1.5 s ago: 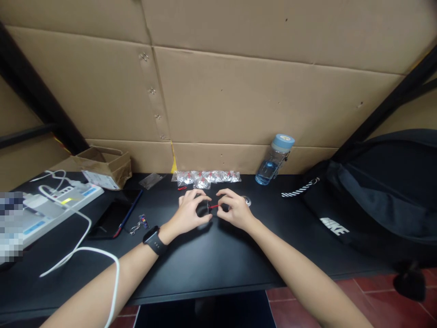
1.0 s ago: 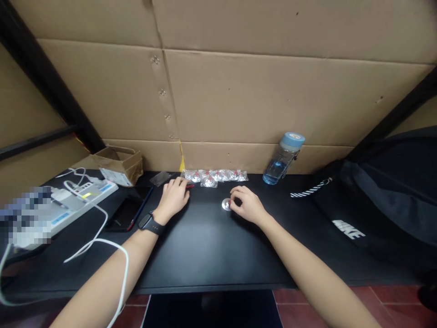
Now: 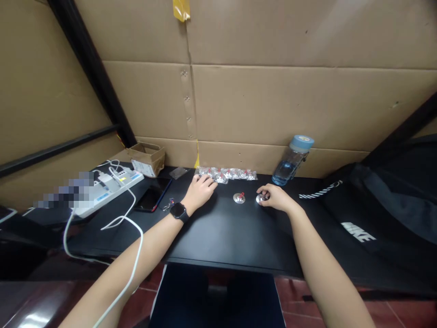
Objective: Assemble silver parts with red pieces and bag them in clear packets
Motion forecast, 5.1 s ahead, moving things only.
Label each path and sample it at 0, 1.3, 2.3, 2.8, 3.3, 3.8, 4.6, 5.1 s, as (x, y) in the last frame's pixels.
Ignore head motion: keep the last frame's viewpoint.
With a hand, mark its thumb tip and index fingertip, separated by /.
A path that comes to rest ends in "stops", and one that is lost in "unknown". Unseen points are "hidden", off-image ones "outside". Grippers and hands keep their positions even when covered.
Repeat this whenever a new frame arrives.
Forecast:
silver disc: (262, 199) (259, 189) (237, 184) (237, 187) (237, 186) (236, 184) (235, 188) (236, 190)
left hand: (213, 187)/(217, 187) (228, 188)/(228, 193) (233, 187)/(235, 185) (236, 189)/(236, 189) (235, 188)/(237, 188) (234, 187)/(235, 188) (234, 188)/(236, 189) (234, 192)/(237, 191)
right hand: (262, 202)/(258, 194) (259, 193)/(255, 183) (240, 193)/(240, 177) (239, 198)/(239, 179) (238, 196)/(239, 179) (236, 195)/(239, 179) (237, 189)/(233, 190) (241, 188)/(239, 191)

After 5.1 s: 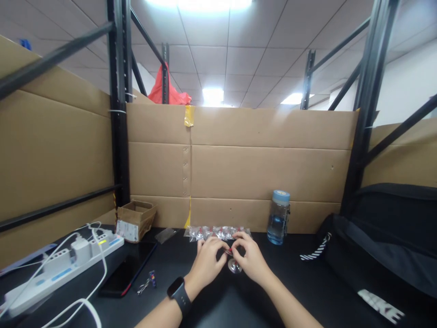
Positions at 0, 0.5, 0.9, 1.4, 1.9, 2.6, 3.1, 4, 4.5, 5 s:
silver disc: (229, 251) (228, 254) (227, 258) (223, 264) (222, 271) (221, 270) (224, 254) (224, 253) (236, 248) (236, 246)
silver disc with red piece: (234, 265) (234, 265) (234, 265) (233, 264) (233, 267) (235, 265) (228, 253) (226, 253) (238, 249) (238, 248)
small red piece: (229, 251) (233, 252) (228, 257) (223, 259) (222, 266) (221, 264) (222, 252) (222, 256) (231, 250) (237, 242)
clear plastic packet: (165, 235) (165, 235) (165, 235) (165, 235) (165, 235) (165, 235) (165, 235) (165, 235) (172, 235) (210, 263)
left hand: (227, 253)/(230, 252) (226, 257)/(231, 259) (227, 256)/(229, 259) (222, 262)/(223, 263) (222, 267)/(222, 266) (221, 262)/(221, 267) (221, 250)/(223, 252) (220, 254)/(220, 249) (170, 243)/(177, 238) (200, 281)/(214, 274)
right hand: (234, 248)/(232, 252) (238, 247)/(237, 252) (232, 251)/(231, 257) (234, 263)/(233, 258) (240, 268)/(234, 259) (241, 262)/(239, 264) (232, 254)/(231, 256) (226, 257)/(223, 245) (231, 256)/(229, 241) (236, 258)/(235, 243)

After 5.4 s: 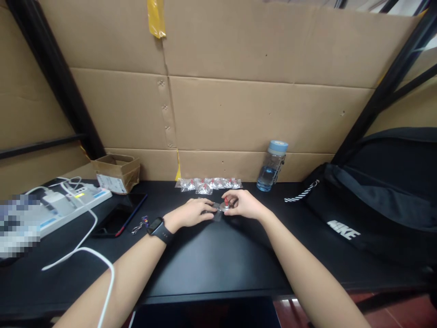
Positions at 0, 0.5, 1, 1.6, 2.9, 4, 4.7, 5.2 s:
silver disc: (227, 202) (224, 210) (219, 213) (215, 213) (212, 212) (212, 205) stops
silver disc with red piece: (229, 203) (225, 211) (220, 214) (216, 214) (213, 213) (213, 205) stops
small red piece: (226, 200) (223, 207) (218, 208) (215, 209) hidden hidden (212, 207) (211, 204)
clear plastic packet: (216, 211) (217, 212) (217, 214) (215, 213) (214, 213) (211, 204) (211, 209) (210, 205)
left hand: (213, 218)/(218, 212) (214, 220)/(219, 205) (213, 221)/(219, 208) (216, 218)/(220, 209) (207, 218)/(217, 204) (209, 206)/(203, 213) (199, 211)/(209, 205) (204, 210)/(208, 208)
right hand: (226, 215)/(223, 201) (223, 221)/(219, 207) (224, 218)/(218, 205) (218, 214)/(218, 208) (212, 207)/(216, 200) (218, 198)/(221, 207) (223, 207)/(209, 206) (218, 208)/(212, 200)

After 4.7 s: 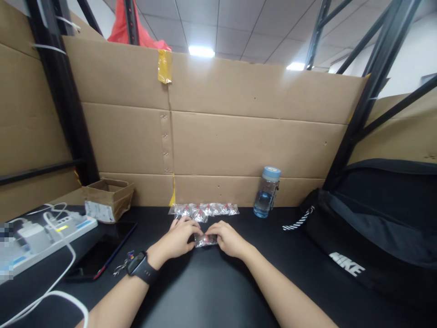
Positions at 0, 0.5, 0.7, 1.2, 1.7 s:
silver disc: (204, 241) (204, 237) (206, 231) (206, 239) (216, 237)
silver disc with red piece: (206, 241) (206, 237) (208, 231) (207, 239) (217, 237)
small red piece: (206, 238) (205, 235) (205, 233) (207, 233) (217, 233)
clear plastic packet: (206, 241) (204, 237) (206, 231) (205, 238) (216, 236)
left hand: (192, 243)/(204, 236) (198, 241)/(202, 239) (201, 234)/(201, 237) (201, 237)/(194, 243) (198, 247)/(197, 241)
right hand: (219, 238)/(204, 237) (213, 240)/(206, 229) (212, 242)/(208, 227) (212, 241)/(209, 231) (221, 243)/(217, 235)

